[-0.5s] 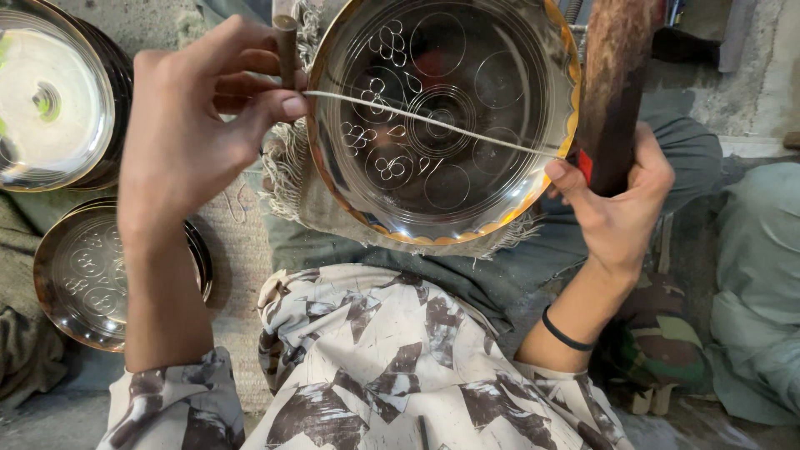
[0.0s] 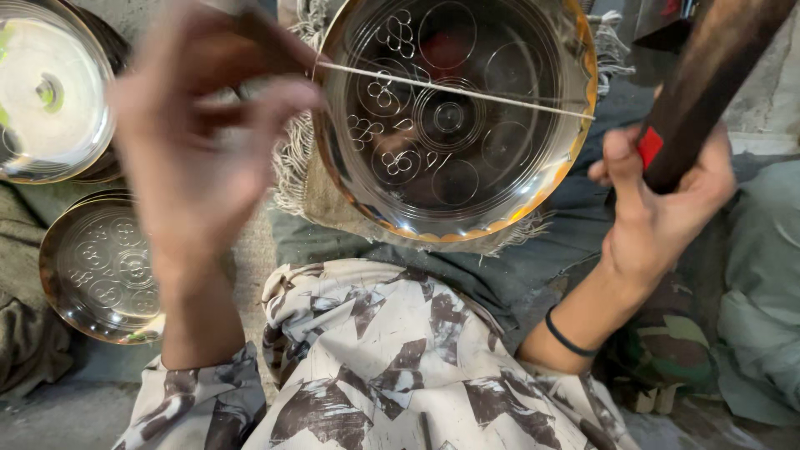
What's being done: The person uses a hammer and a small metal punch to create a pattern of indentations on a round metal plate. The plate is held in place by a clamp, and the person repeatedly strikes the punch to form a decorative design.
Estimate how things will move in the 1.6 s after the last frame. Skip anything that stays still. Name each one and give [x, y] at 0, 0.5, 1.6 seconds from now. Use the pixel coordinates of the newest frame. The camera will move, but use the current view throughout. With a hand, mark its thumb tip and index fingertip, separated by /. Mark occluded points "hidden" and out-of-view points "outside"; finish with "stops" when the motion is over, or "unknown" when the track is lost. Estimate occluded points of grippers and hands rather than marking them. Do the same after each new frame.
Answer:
wooden mallet with red tape: [700, 90] [644, 121] [549, 150]
small metal punch: [285, 44] [460, 153] [473, 169]
left hand: [306, 72]/[282, 21] [432, 185]/[467, 149] [421, 191]/[465, 157]
right hand: [610, 138]/[650, 117] [561, 200]/[633, 156] [528, 225]/[598, 169]

